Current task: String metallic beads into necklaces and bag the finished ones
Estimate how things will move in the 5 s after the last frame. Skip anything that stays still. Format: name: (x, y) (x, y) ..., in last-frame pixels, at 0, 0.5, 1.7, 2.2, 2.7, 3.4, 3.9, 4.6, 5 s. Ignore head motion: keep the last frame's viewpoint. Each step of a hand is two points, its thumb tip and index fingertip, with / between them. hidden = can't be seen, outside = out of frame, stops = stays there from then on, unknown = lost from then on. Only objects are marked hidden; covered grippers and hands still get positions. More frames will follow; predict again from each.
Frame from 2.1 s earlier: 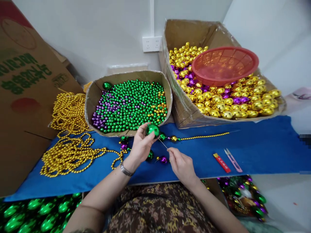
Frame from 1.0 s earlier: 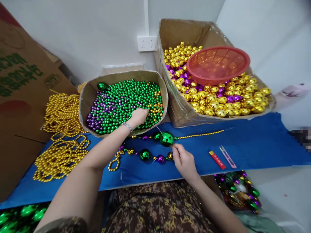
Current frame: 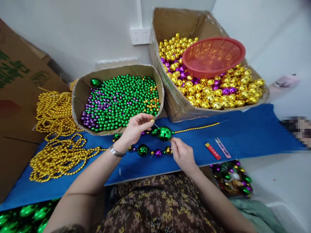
large green bead: (164, 134) (182, 144) (172, 152) (172, 152) (172, 152) (172, 152) (167, 149) (166, 147) (163, 146)
small gold bead: (153, 121) hidden (176, 149) stops
long threaded needle: (157, 126) hidden (207, 129) (218, 129) (207, 128) (218, 125) (204, 126) (196, 125) (216, 123)
partly strung multicolor bead necklace: (152, 153) (145, 147) (155, 152) (148, 155) (145, 153) (145, 151) (143, 152) (145, 152) (146, 151)
left hand: (155, 122)/(154, 119) (180, 137)/(181, 138) (166, 155)/(163, 149) (154, 157)/(151, 154) (148, 156)/(146, 151) (148, 156)/(146, 146) (167, 158)/(165, 150) (175, 165)/(176, 155) (171, 152)/(171, 146)
right hand: (173, 142)/(170, 141) (186, 144)/(183, 144) (201, 135)/(200, 136) (209, 134)/(208, 135) (196, 138)/(198, 135) (203, 136)/(204, 132) (199, 140)/(198, 137) (195, 143)/(193, 139) (212, 136)/(207, 136)

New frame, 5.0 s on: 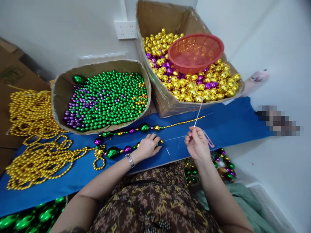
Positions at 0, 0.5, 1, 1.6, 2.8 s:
long threaded needle: (198, 115) (223, 113) (165, 123) (166, 123) (142, 133)
partly strung multicolor bead necklace: (134, 148) (128, 152) stops
left hand: (160, 146)/(160, 141) (157, 149)/(157, 138) (136, 120)/(137, 118) (161, 88)/(162, 82) (155, 140)/(156, 139)
right hand: (194, 128)/(191, 129) (213, 127)/(210, 127) (172, 139)/(168, 138) (174, 138)/(170, 137) (205, 53)/(213, 53)

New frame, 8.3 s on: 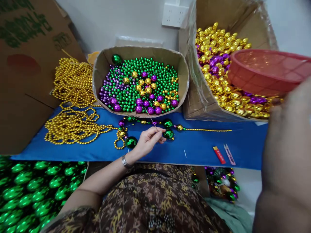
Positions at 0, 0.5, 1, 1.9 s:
long threaded needle: (152, 120) (155, 122) (155, 125) (179, 146)
left hand: (161, 132)/(164, 131) (165, 134)/(169, 132) (166, 136)/(172, 133) (152, 128)/(154, 122)
right hand: outside (304, 86)/(299, 73) (169, 140)/(165, 138) (185, 152)/(181, 152)

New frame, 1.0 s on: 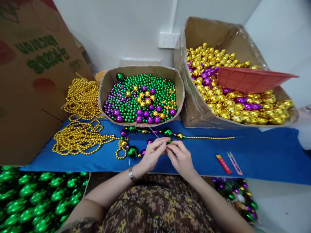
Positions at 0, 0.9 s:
long threaded needle: (155, 134) (181, 155)
left hand: (166, 145)/(172, 142) (153, 137)/(154, 132)
right hand: (169, 148)/(165, 147) (187, 162)/(184, 162)

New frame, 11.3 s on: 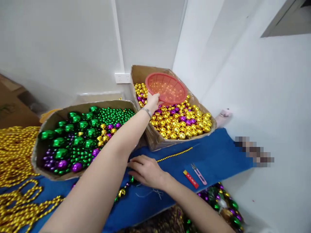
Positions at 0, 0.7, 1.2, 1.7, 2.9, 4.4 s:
long threaded needle: (156, 193) (158, 191) (156, 191) (158, 157) (127, 176) (130, 179)
partly strung multicolor bead necklace: (121, 193) (121, 193) (121, 193) (109, 202) stops
red plastic basket: (166, 89) (165, 104) stops
purple bead: hidden hidden hidden hidden (107, 165) (114, 174)
left hand: (161, 94)/(155, 87) (132, 149)/(135, 141) (116, 180)/(120, 172) (139, 190)/(142, 180) (113, 168)/(109, 156) (115, 178)/(120, 168)
right hand: (129, 172)/(127, 164) (154, 185)/(154, 185) (157, 189)/(156, 190) (160, 175)/(158, 178) (139, 189)/(136, 190) (141, 191)/(139, 190)

